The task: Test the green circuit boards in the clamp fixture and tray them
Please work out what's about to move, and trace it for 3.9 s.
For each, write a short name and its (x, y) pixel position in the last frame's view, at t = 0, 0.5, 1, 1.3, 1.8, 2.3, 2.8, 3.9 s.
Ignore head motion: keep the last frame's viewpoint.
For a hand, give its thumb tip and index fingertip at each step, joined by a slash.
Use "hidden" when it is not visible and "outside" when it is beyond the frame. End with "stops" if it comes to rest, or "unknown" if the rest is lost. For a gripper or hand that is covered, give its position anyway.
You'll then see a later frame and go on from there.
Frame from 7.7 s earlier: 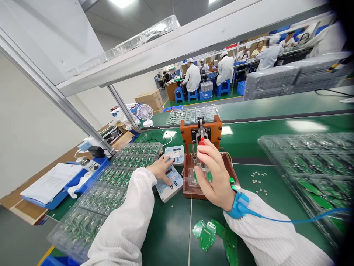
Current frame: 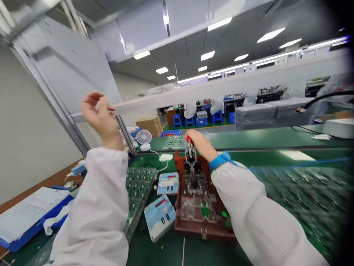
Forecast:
red-handled clamp lever: (189, 138) (191, 135) (190, 135) (190, 135) (191, 136) (191, 134) (186, 174) (194, 176)
green oval circuit board: hidden outside outside (191, 209) stops
left hand: (107, 104)/(101, 98) outside outside/(192, 261) (192, 216)/(192, 209) (191, 213)/(192, 209) (185, 228)/(189, 230) (203, 255)/(209, 256) (164, 225)/(170, 218)
right hand: (190, 134)/(189, 141) (190, 130)/(189, 137) (189, 129)/(190, 138) (189, 129)/(190, 138) (188, 129)/(189, 138) (188, 125)/(185, 133) (188, 178)/(178, 162) (190, 197)/(188, 187)

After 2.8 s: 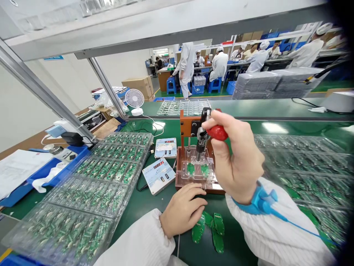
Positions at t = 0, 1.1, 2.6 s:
red-handled clamp lever: (218, 132) (208, 139) (208, 137)
left hand: (202, 205)/(208, 205) (164, 183)/(169, 178) (156, 184)/(164, 181)
right hand: (217, 139)/(208, 113) (198, 161)/(205, 151) (200, 158)/(206, 148)

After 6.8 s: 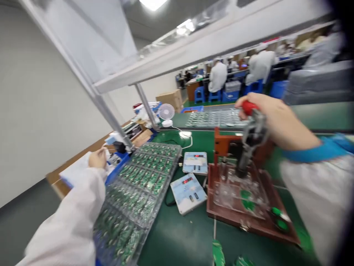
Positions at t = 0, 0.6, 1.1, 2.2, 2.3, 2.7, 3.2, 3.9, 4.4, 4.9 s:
white wiping cloth: (105, 155) (228, 199) (231, 193) (230, 205) (237, 211) (243, 242) (233, 221) (225, 189) (227, 193) (227, 201)
left hand: (111, 149)/(112, 151) (218, 196)/(225, 193) (219, 191)/(225, 190) (215, 201)/(226, 199) (218, 205)/(231, 204) (236, 203)/(232, 196) (226, 192)/(228, 182) (215, 189)/(223, 184) (214, 194)/(223, 192) (215, 200)/(225, 197)

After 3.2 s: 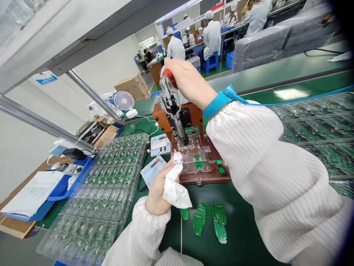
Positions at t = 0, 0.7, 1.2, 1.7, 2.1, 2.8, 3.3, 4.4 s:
green oval circuit board: (185, 214) (185, 214) (185, 214) (185, 214) (185, 214) (185, 214) (183, 212) (181, 167)
white wiping cloth: (175, 186) (176, 161) (178, 164) (177, 170) (175, 174) (54, 186) (56, 189) (56, 189)
left hand: (179, 164)/(179, 155) (173, 164)/(180, 158) (173, 169)/(181, 164) (173, 174)/(183, 168) (171, 178)/(183, 175) (63, 187)/(62, 186) (187, 227)/(186, 215) (184, 170)/(185, 167)

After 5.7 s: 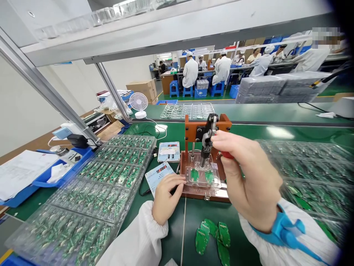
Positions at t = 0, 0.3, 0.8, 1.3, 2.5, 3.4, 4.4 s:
red-handled clamp lever: (226, 151) (214, 144) stops
left hand: (182, 183)/(188, 184) (182, 183)/(188, 184) (168, 191)/(174, 182) (167, 193)/(172, 184) (162, 191)/(167, 186) (178, 215)/(176, 223) (178, 209)/(181, 214)
right hand: (223, 156)/(210, 146) (210, 166)/(207, 156) (208, 168)/(212, 158) stops

